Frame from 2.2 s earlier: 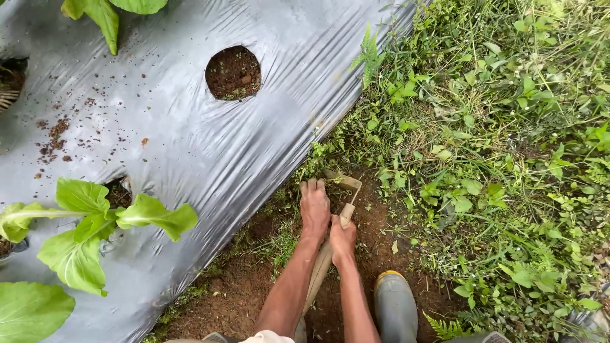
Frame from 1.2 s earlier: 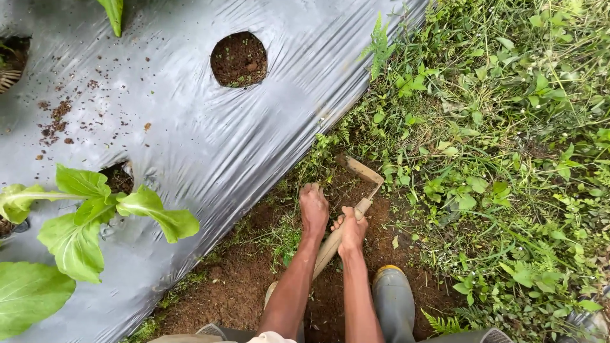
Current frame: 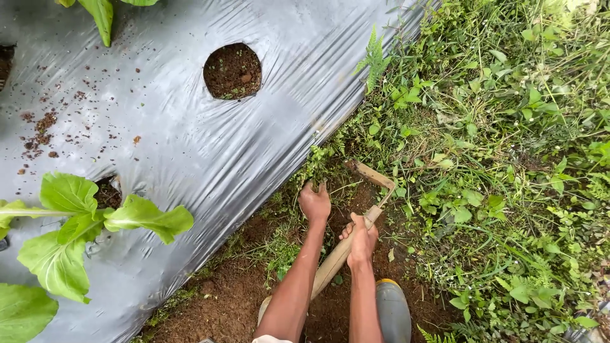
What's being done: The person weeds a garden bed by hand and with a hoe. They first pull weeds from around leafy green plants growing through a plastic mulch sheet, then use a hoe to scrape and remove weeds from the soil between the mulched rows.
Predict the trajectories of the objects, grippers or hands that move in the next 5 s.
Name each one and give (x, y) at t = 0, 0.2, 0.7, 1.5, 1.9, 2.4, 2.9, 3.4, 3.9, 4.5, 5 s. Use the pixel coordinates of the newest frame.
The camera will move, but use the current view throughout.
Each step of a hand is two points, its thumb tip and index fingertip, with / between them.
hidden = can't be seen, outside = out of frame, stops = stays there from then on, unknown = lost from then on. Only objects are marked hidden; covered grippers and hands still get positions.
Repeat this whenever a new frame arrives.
small hand hoe with wooden handle: (356, 232) (348, 233) (337, 235) (337, 237) (339, 236) (351, 236) (343, 235) (331, 237) (346, 232) (351, 233) (380, 226)
left hand: (328, 188)/(317, 187) (325, 180)/(315, 185) (316, 181)/(317, 188) (314, 184)/(313, 192) (313, 192)/(320, 205) (332, 187)/(333, 197) (322, 192)/(309, 188) (332, 189)/(328, 181) (320, 206)/(324, 201) (329, 200)/(330, 197) (349, 182)/(344, 161)
right hand: (352, 212)/(354, 221) (341, 215)/(343, 222) (331, 221)/(332, 227) (330, 224)/(330, 229) (332, 223)/(332, 228) (350, 215)/(348, 221) (344, 219)/(343, 223) (331, 226)/(333, 229) (345, 215)/(344, 218) (347, 218)/(345, 222) (376, 210)/(376, 215)

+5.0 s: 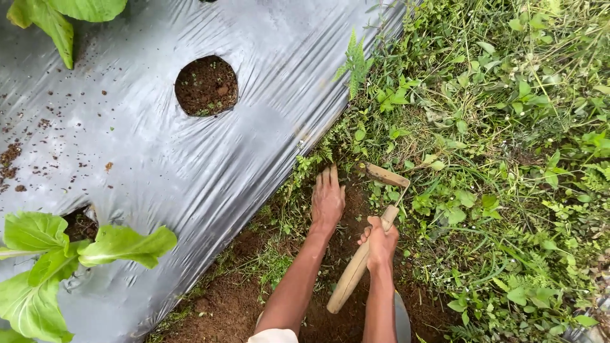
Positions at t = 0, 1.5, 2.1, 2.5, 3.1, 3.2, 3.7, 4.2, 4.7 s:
small hand hoe with wooden handle: (376, 234) (348, 238) (351, 242) (353, 242) (332, 249) (333, 250) (355, 243) (349, 242) (323, 230)
left hand: (341, 189)/(335, 168) (325, 224)/(322, 228) (312, 205)/(296, 207) (296, 196)/(296, 200) (306, 208)/(311, 210) (306, 212)/(312, 213) (304, 211)/(286, 204) (323, 228)/(323, 223) (287, 236)/(281, 249)
right hand: (370, 218)/(370, 224) (344, 224)/(344, 228) (347, 223)/(348, 229) (345, 224)/(346, 231) (326, 234)/(327, 237) (327, 237)/(328, 242) (351, 226)/(352, 232) (340, 228)/(343, 236) (346, 202)/(326, 216)

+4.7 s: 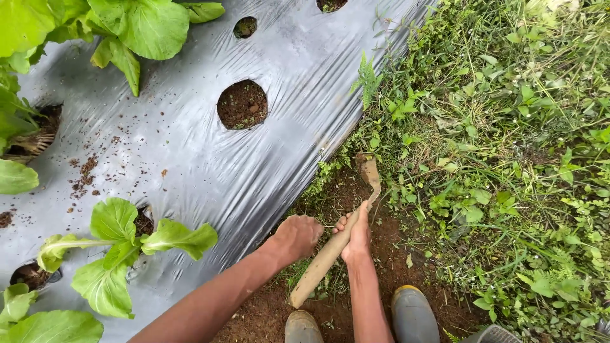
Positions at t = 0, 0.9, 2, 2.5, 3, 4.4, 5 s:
small hand hoe with wooden handle: (347, 229) (303, 241) (302, 236) (299, 240) (301, 239) (291, 252) (330, 254)
left hand: (313, 236)/(308, 248) (303, 222)/(305, 216) (302, 209)/(300, 198) (301, 197)/(305, 182) (308, 195)/(305, 195) (296, 208)/(297, 206) (299, 240)/(303, 237)
right hand: (367, 202)/(349, 215) (321, 214)/(303, 227) (320, 211)/(309, 217) (323, 215)/(304, 228) (321, 214)/(304, 226) (313, 226)/(295, 238) (350, 235)/(335, 244)

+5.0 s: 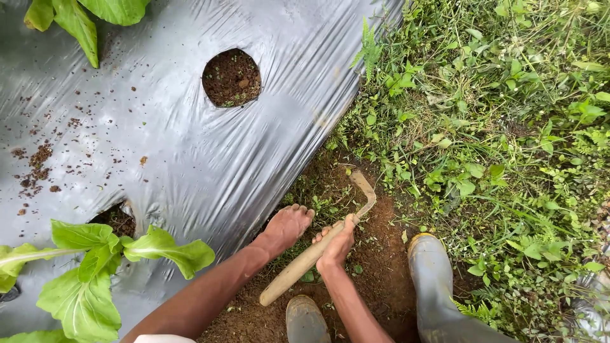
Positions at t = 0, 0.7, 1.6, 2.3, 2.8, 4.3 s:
small hand hoe with wooden handle: (333, 236) (339, 231) (337, 227) (333, 195) (316, 200) (319, 194)
left hand: (299, 224)/(302, 221) (305, 201)/(315, 187) (308, 196)/(299, 189) (314, 208)/(322, 197) (326, 181)/(332, 171) (324, 146)/(330, 150)
right hand: (353, 215)/(336, 226) (360, 209)/(343, 221) (356, 207)/(339, 219) (354, 167)/(336, 180) (343, 170)/(328, 180) (354, 164)/(336, 172)

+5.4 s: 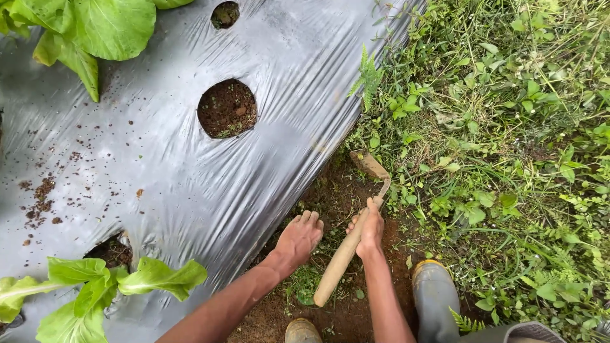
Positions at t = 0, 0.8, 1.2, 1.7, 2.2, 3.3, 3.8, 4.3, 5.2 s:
small hand hoe with wooden handle: (360, 227) (370, 263) (361, 272) (367, 269) (378, 266) (390, 278) (399, 280) (394, 281) (375, 299)
pile of pulled green weeds: (305, 281) (305, 281) (305, 281) (305, 281) (305, 281) (320, 243) (336, 236) (336, 211) (350, 199)
left hand: (309, 236)/(323, 222) (319, 204)/(327, 199) (308, 222)/(315, 215) (314, 205)/(320, 198) (322, 202)/(320, 204) (336, 237)/(350, 236) (355, 290)/(374, 277) (347, 238)/(358, 239) (348, 236)/(364, 224)
right hand: (370, 198)/(360, 211) (386, 238)/(376, 249) (373, 245)/(364, 254) (383, 241)/(372, 251) (395, 242)/(383, 252) (406, 255)/(394, 264) (412, 259)/(401, 267) (404, 258)/(394, 263) (379, 282)/(384, 281)

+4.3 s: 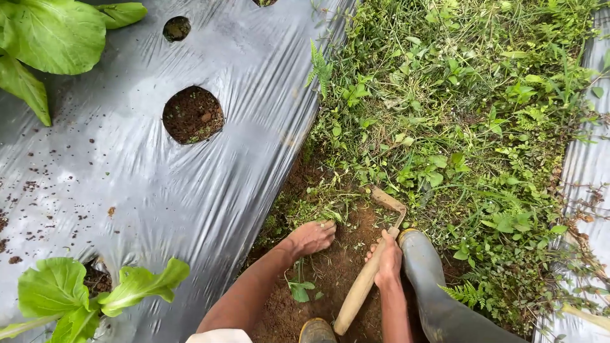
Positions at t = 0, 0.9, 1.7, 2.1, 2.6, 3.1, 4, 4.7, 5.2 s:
small hand hoe with wooden handle: (378, 255) (365, 276) (380, 260) (402, 250) (471, 251) (487, 307) outside (456, 328) (436, 313)
pile of pulled green weeds: (313, 208) (323, 189) (317, 191) (317, 191) (317, 191) hidden hidden hidden hidden
left hand: (328, 230)/(338, 229) (328, 223)/(340, 209) (376, 214)/(380, 204) (414, 207)/(414, 202) (445, 222)/(436, 225) (514, 263)/(530, 254) (487, 284)/(499, 278) (481, 314)/(479, 301) (414, 288)/(418, 277)
right hand: (382, 232)/(376, 239) (365, 259)/(370, 258) (401, 252)/(404, 258) (420, 242)/(426, 251) (479, 242)/(489, 241) (495, 294)/(490, 294) outside (479, 328)/(469, 323) (458, 311)/(451, 309)

